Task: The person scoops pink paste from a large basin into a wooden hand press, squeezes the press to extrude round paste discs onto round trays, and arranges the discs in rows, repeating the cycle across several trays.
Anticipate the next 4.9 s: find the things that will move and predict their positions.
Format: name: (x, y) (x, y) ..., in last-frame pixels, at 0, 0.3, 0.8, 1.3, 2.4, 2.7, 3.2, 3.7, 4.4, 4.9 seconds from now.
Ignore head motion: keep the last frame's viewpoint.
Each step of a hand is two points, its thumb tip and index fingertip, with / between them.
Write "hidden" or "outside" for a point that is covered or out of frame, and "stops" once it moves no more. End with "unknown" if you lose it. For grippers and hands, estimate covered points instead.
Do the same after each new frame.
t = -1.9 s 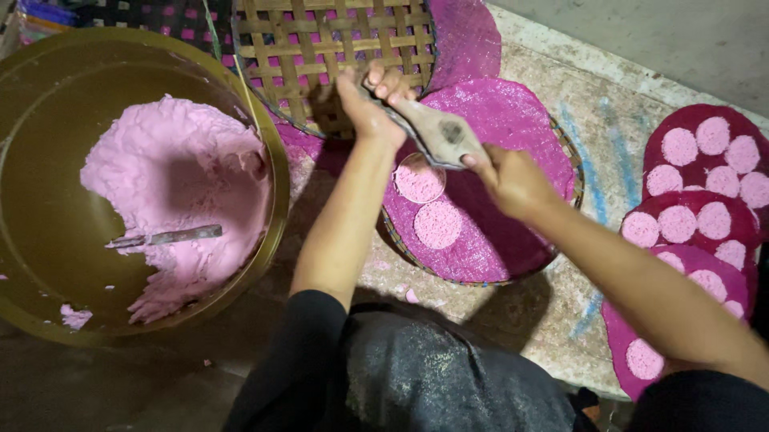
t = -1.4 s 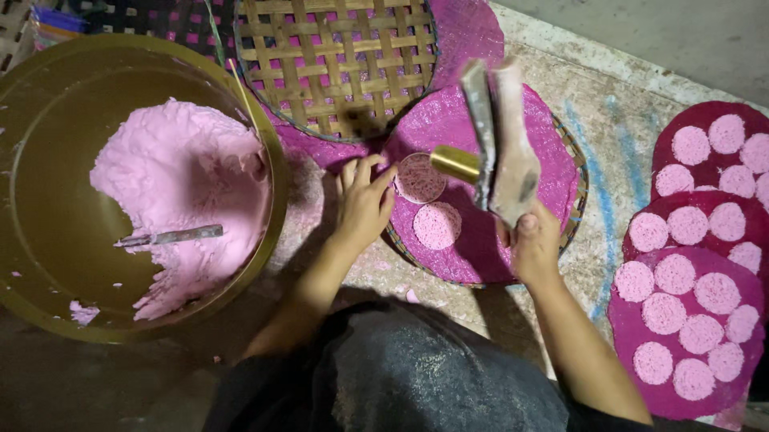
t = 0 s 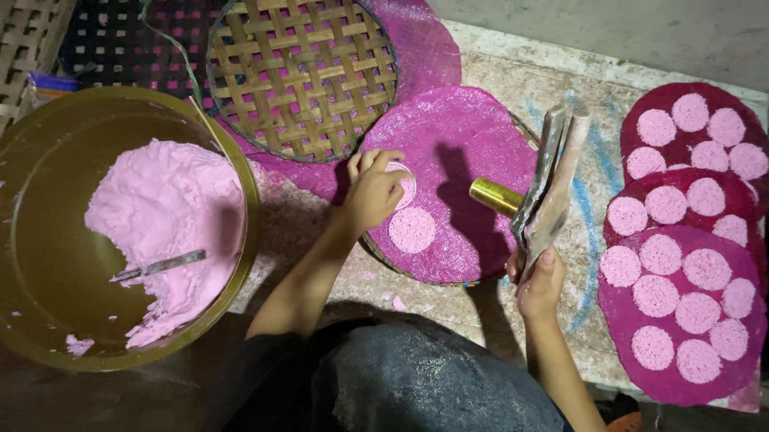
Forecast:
wooden hand press with brass nozzle: (537, 206) (538, 207) (545, 208) (408, 311) (184, 298) (212, 356) (169, 346) (118, 252) (71, 253) (12, 249)
white plastic ring mold: (394, 186) (392, 186) (412, 150) (427, 131) stops
left hand: (398, 186)/(409, 175) (391, 217)/(388, 149) (412, 183)/(410, 102) (397, 347)/(451, 259) (238, 353)/(251, 300) (222, 362)/(240, 327) (156, 333)/(180, 310) (198, 270)/(209, 262) (104, 252)/(65, 240) (34, 243)/outside
right hand: (554, 254)/(521, 240) (554, 251)/(520, 246) (558, 258)/(526, 244) (467, 333)/(488, 279) (297, 246)/(272, 195) (244, 378)/(209, 306) (227, 370)/(256, 330) (147, 229)/(30, 175) (144, 234)/(101, 210) (87, 246)/outside

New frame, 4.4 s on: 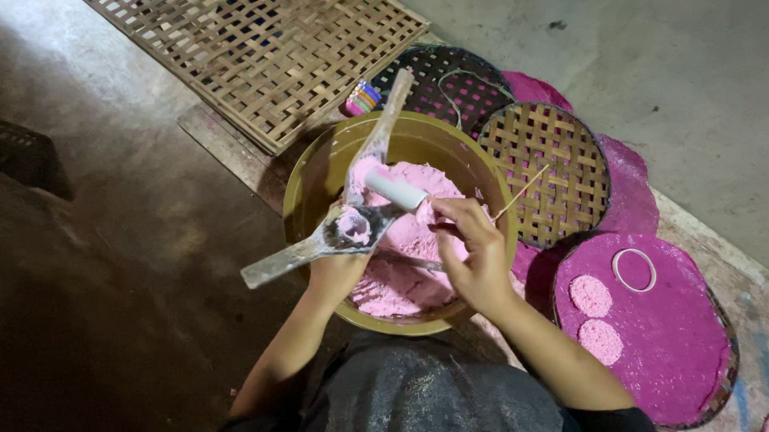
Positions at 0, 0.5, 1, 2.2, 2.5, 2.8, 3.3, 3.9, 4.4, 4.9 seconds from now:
wooden hand press with brass nozzle: (358, 218) (335, 196) (314, 217) (355, 227) (382, 233) (355, 218) (343, 194) (379, 227) (353, 231) (368, 228)
flat narrow spatula: (408, 260) (408, 260) (376, 254) (458, 241) (428, 231) (444, 233) (426, 230) (442, 232) (431, 235) (422, 235)
left hand: (377, 231)/(362, 208) (347, 199)/(324, 176) (336, 219)/(320, 208) (368, 232)/(348, 194) (393, 243)/(390, 208) (374, 232)/(365, 204) (366, 202)/(352, 162) (381, 218)/(374, 185) (376, 240)/(368, 201) (373, 238)/(373, 196)
right hand: (439, 237)/(434, 208) (414, 226)/(391, 189) (390, 262)/(401, 248) (498, 254)/(473, 242) (467, 241)/(455, 228) (485, 249)/(469, 230) (447, 259)/(428, 232) (454, 238)/(446, 233) (478, 250)/(467, 235) (470, 255)/(454, 231)

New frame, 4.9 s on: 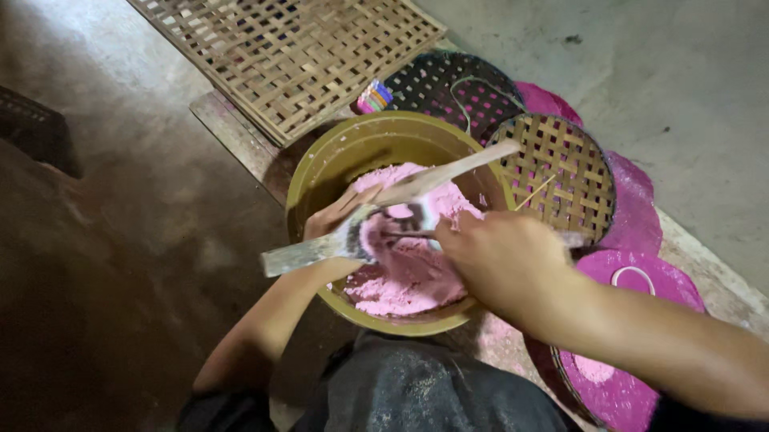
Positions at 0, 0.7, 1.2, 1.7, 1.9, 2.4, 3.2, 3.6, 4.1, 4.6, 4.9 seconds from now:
wooden hand press with brass nozzle: (373, 226) (375, 219) (343, 179) (337, 154) (292, 131) (542, 358) outside outside outside (701, 426) (682, 404)
white plastic ring mold: (632, 287) (632, 287) (632, 287) (632, 287) (632, 287) (632, 287) (632, 287) (632, 287) (593, 321) (604, 345) (618, 343)
round woven tray with magenta liner: (637, 343) (637, 343) (637, 343) (637, 343) (637, 343) (637, 343) (610, 340) (628, 342) (651, 342) stops
flat narrow spatula: (427, 235) (407, 228) (388, 230) (397, 239) (370, 255) (365, 262) (359, 274) stops
left hand: (377, 235)/(380, 194) (381, 232)/(379, 173) (353, 176)/(331, 143) (356, 192)/(310, 122) (321, 163)/(319, 153) (524, 353)/(530, 333) (607, 269)/(609, 240) (546, 308)/(541, 289) (566, 347)/(570, 339) (589, 363)/(599, 313) (634, 281)/(696, 285)
right hand: (472, 258)/(458, 234) (423, 246)/(409, 225) (406, 256)/(395, 222) (400, 249)/(386, 222) (388, 261)/(376, 237) (660, 429)/(721, 385) outside outside outside outside outside

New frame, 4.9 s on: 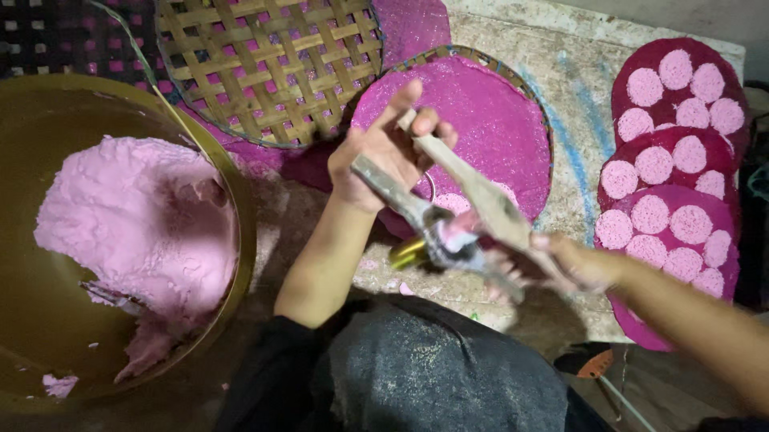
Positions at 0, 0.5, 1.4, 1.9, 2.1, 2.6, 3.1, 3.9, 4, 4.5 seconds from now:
wooden hand press with brass nozzle: (469, 222) (425, 169) (434, 169) (433, 146) (434, 162) (577, 176) (607, 195) (459, 183) (447, 187) (413, 165)
white plastic ring mold: (416, 188) (416, 188) (416, 188) (416, 188) (416, 188) (411, 186) (399, 185) stops
left hand: (354, 134)/(413, 94) (301, 110)/(322, 106) (337, 102)/(351, 102) (336, 78)/(350, 83) (343, 75)/(365, 66) (408, 219)/(408, 142) (365, 166)/(350, 117) (338, 117)/(400, 97) (323, 94)/(389, 85) (287, 104)/(322, 123)
right hand: (536, 236)/(484, 264) (468, 179)/(472, 226) (471, 179)/(479, 224) (469, 167)/(465, 166) (472, 189)/(452, 182) (622, 225)/(553, 187) (645, 250)/(589, 202) (520, 204)/(490, 234) (498, 196)/(490, 233) (449, 174)/(460, 203)

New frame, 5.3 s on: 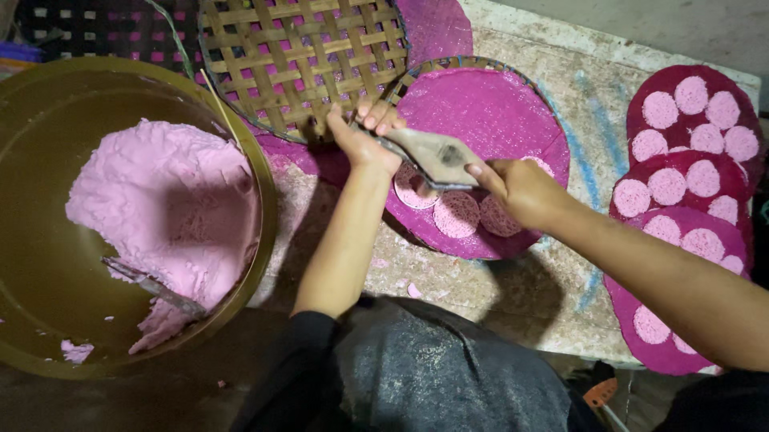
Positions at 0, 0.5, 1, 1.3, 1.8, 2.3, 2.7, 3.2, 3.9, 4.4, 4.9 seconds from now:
wooden hand press with brass nozzle: (437, 158) (441, 138) (462, 134) (531, 150) (593, 193) (438, 366) (330, 398) (66, 273) (28, 280) (42, 270) (57, 246)
white plastic ring mold: (417, 186) (417, 186) (417, 186) (418, 182) (428, 128) (422, 120) stops
flat narrow spatula: (155, 287) (155, 287) (155, 287) (155, 287) (155, 287) (155, 287) (155, 287) (155, 287) (117, 217) (205, 255) (120, 224)
left hand: (333, 97)/(360, 115) (339, 66)/(366, 85) (386, 174)/(385, 146) (415, 210)/(399, 145) (445, 168)/(436, 76) (454, 398)/(487, 348) (283, 367)/(296, 347) (125, 291)/(153, 271) (65, 271)/(12, 268) (81, 262)/(57, 257) (82, 237)/(28, 222)
right hand: (467, 170)/(482, 186) (476, 153)/(484, 165) (496, 158)/(491, 182) (555, 185)/(517, 200) (591, 245)/(550, 245) (492, 383)/(514, 318) outside/(398, 387) (108, 171)/(18, 153) (165, 202)/(177, 197) (247, 251)/(222, 253) (190, 210)/(165, 199)

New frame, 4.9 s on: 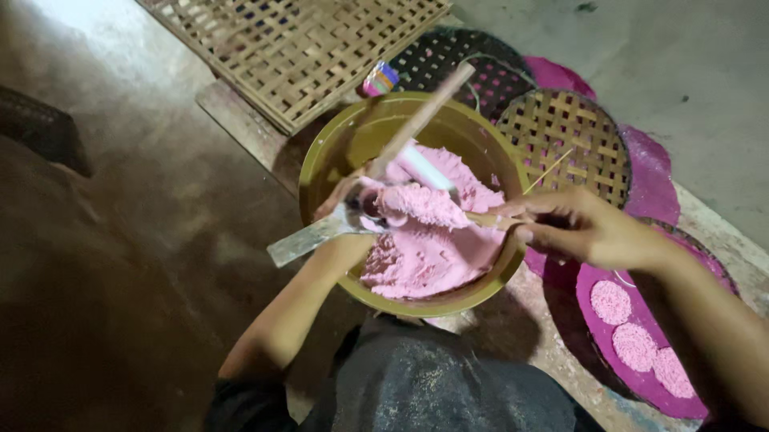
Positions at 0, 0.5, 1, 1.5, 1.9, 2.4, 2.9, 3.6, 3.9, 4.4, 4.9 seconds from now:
wooden hand press with brass nozzle: (370, 202) (399, 208) (409, 215) (379, 165) (389, 165) (386, 195) (367, 197) (376, 199) (392, 206) (388, 204) (366, 162)
flat narrow spatula: (483, 218) (485, 175) (441, 219) (434, 231) (444, 216) (472, 201) (461, 196) (462, 202) (429, 210) (438, 209) (431, 214)
left hand: (386, 205)/(371, 178) (415, 225)/(405, 190) (414, 216)/(412, 185) (386, 172)/(363, 124) (402, 170)/(381, 121) (405, 198)/(392, 152) (395, 218)/(391, 190) (397, 205)/(386, 163) (416, 220)/(412, 180) (392, 207)/(393, 164) (383, 172)/(362, 124)
right hand: (515, 235)/(491, 217) (499, 187)/(490, 176) (454, 238)/(449, 223) (447, 250)/(437, 220) (449, 230)/(436, 200) (477, 201)/(470, 203) (505, 214)/(489, 199) (522, 213)/(505, 204) (444, 224)/(435, 208) (468, 233)/(461, 219) (448, 248)/(425, 208)

